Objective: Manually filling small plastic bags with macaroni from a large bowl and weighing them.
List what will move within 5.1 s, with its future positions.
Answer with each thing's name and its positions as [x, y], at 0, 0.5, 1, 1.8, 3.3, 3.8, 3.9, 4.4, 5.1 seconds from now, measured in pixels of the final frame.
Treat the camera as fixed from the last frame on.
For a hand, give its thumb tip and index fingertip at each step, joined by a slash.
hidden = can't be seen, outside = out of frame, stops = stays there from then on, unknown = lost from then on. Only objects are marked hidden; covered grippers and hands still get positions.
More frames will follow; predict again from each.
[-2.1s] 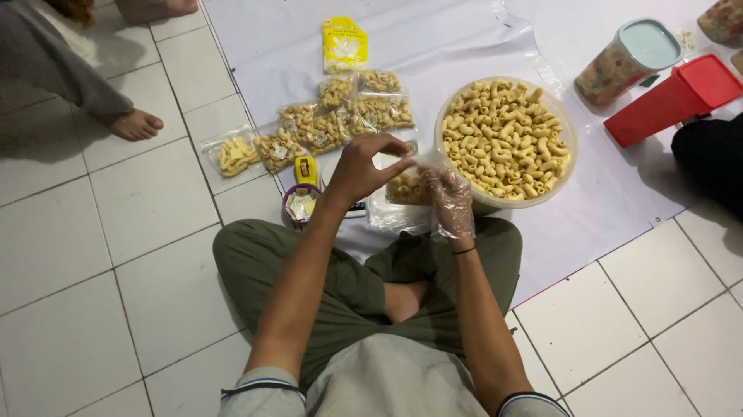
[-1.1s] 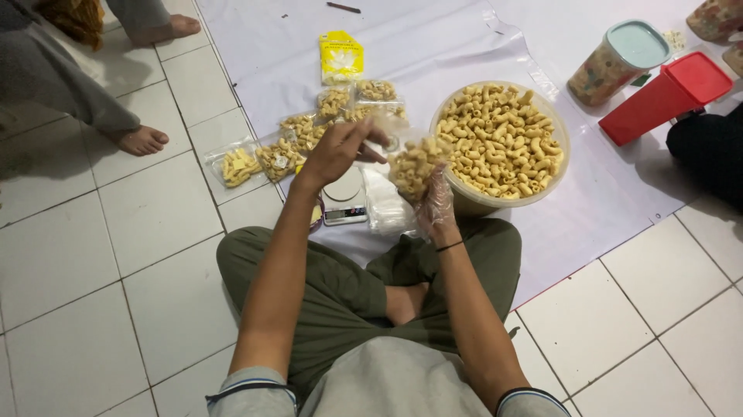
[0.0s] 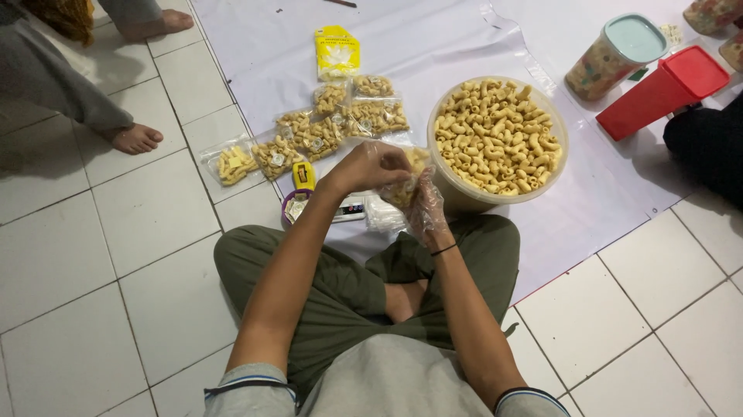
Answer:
clear plastic bag of macaroni: [402, 177] [414, 169] [416, 162] [372, 187] [383, 179] [387, 178] stops
left hand: [407, 181]/[405, 172] [389, 124]/[393, 125] [418, 180]/[397, 126] [364, 154]/[367, 156] [305, 185]/[297, 185] [320, 181]/[314, 174] [338, 196]/[330, 182] [344, 192]/[329, 165] [308, 188]/[286, 177]
right hand: [427, 161]/[403, 163] [439, 168]/[417, 161] [439, 174]/[419, 163] [397, 176]/[397, 159] [405, 159]/[401, 159] [414, 159]/[408, 160] stops

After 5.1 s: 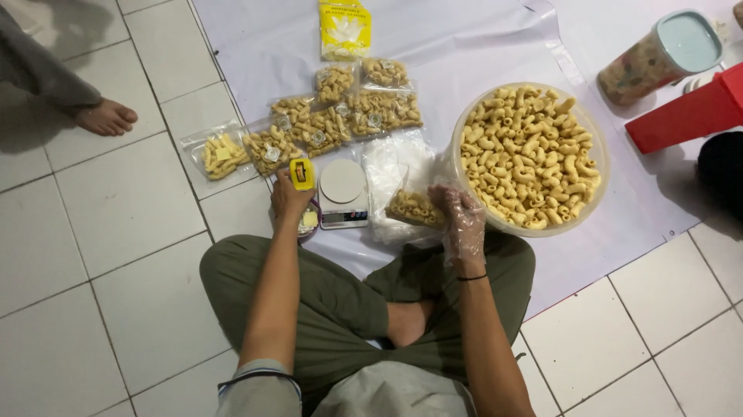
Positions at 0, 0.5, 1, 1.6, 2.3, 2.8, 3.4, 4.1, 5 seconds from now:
clear plastic bag of macaroni: [414, 205] [414, 207] [412, 210] [409, 211] [407, 222] [404, 225] [409, 231] [408, 232] [406, 226]
small purple bowl of sachets: [306, 219] [303, 218] [255, 207] stops
left hand: [313, 189]/[288, 174] [333, 219]/[298, 194] [287, 200]/[258, 181] [308, 182]/[306, 183] [303, 187]/[306, 189] [306, 194]/[312, 200] [304, 186]/[304, 192] [311, 189]/[307, 189] [307, 183]/[311, 189]
right hand: [449, 190]/[439, 190] [451, 192]/[444, 191] [451, 194]/[445, 192] [443, 194]/[437, 191] [446, 203]/[437, 199] [444, 208]/[435, 204] stops

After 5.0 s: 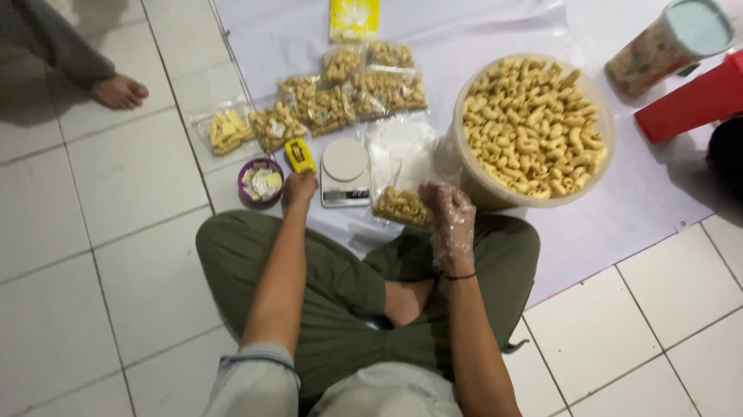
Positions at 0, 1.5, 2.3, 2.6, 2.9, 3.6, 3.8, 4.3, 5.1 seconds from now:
clear plastic bag of macaroni: [403, 203] [415, 214] [403, 223] [410, 213] [406, 214] [418, 216] [424, 218] [421, 218] [422, 207]
yellow mini bag sealer: [300, 156] [300, 176] stops
left hand: [310, 171]/[313, 177] [401, 193]/[379, 152] [379, 188]/[368, 168] [386, 189]/[368, 159] [388, 187]/[370, 150] [392, 195]/[385, 156] [392, 199]/[392, 163] [389, 199]/[380, 165] [397, 200]/[391, 164]
right hand: [443, 189]/[434, 186] [443, 187]/[440, 189] [445, 196]/[440, 192] [446, 197]/[444, 193] [445, 196]/[441, 187] [452, 199]/[445, 196] [451, 200]/[444, 199] [447, 211]/[436, 202] [445, 205]/[442, 199]

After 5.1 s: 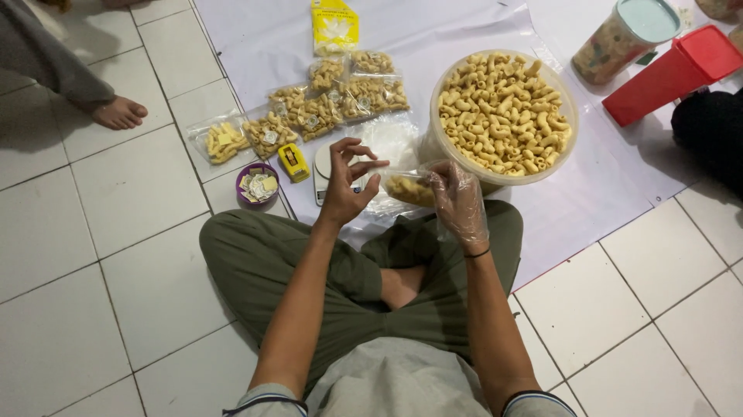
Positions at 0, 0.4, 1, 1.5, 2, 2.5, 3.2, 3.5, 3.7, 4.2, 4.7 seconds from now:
clear plastic bag of macaroni: [409, 188] [408, 202] [408, 202] [407, 197] [408, 198] [405, 208] [403, 191] [405, 196] [405, 188] [405, 195] [407, 199]
left hand: [385, 183]/[377, 150] [394, 183]/[386, 148] [384, 185]/[376, 162] [389, 182]/[378, 149] [385, 184]/[369, 148] [384, 182]/[377, 161] [382, 175]/[361, 140] [380, 178]/[364, 141] [379, 178]/[363, 141] [383, 180]/[369, 139] [398, 182]/[388, 137]

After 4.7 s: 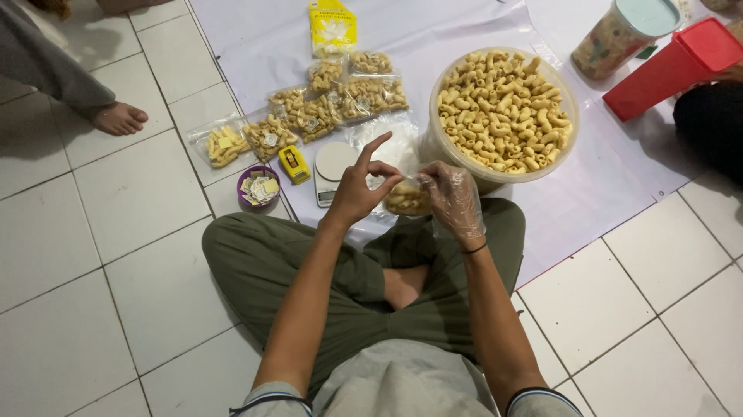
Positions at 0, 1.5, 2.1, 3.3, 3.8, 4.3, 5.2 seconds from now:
clear plastic bag of macaroni: [407, 197] [408, 197] [407, 199] [398, 209] [379, 193] [379, 180] [389, 197]
left hand: [398, 180]/[388, 135] [409, 181]/[406, 175] [403, 178]/[401, 177] [405, 190]/[402, 183] [364, 165]/[359, 163] [361, 163]/[351, 144] [385, 168]/[384, 160]
right hand: [418, 175]/[418, 176] [413, 176]/[414, 182] [413, 183]/[415, 186] [416, 177]/[420, 182] [382, 190]/[395, 178] [386, 181]/[390, 175] [403, 168]/[401, 165]

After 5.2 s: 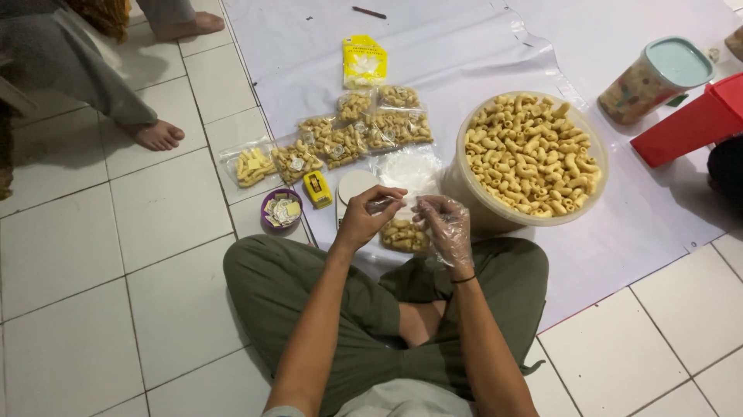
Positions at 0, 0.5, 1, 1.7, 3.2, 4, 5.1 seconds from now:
clear plastic bag of macaroni: [405, 232] [412, 237] [414, 233] [407, 244] [384, 209] [404, 162] [458, 110]
left hand: [404, 203]/[402, 195] [398, 215]/[407, 213] [407, 216]/[407, 202] [391, 223]/[398, 222] [381, 203]/[382, 200] [380, 155]/[381, 154] [462, 126]/[461, 126]
right hand: [421, 204]/[419, 200] [426, 213]/[420, 207] [419, 217]/[417, 205] [428, 227]/[422, 220] [387, 200]/[391, 198] [410, 158]/[413, 161] [435, 129]/[446, 120]

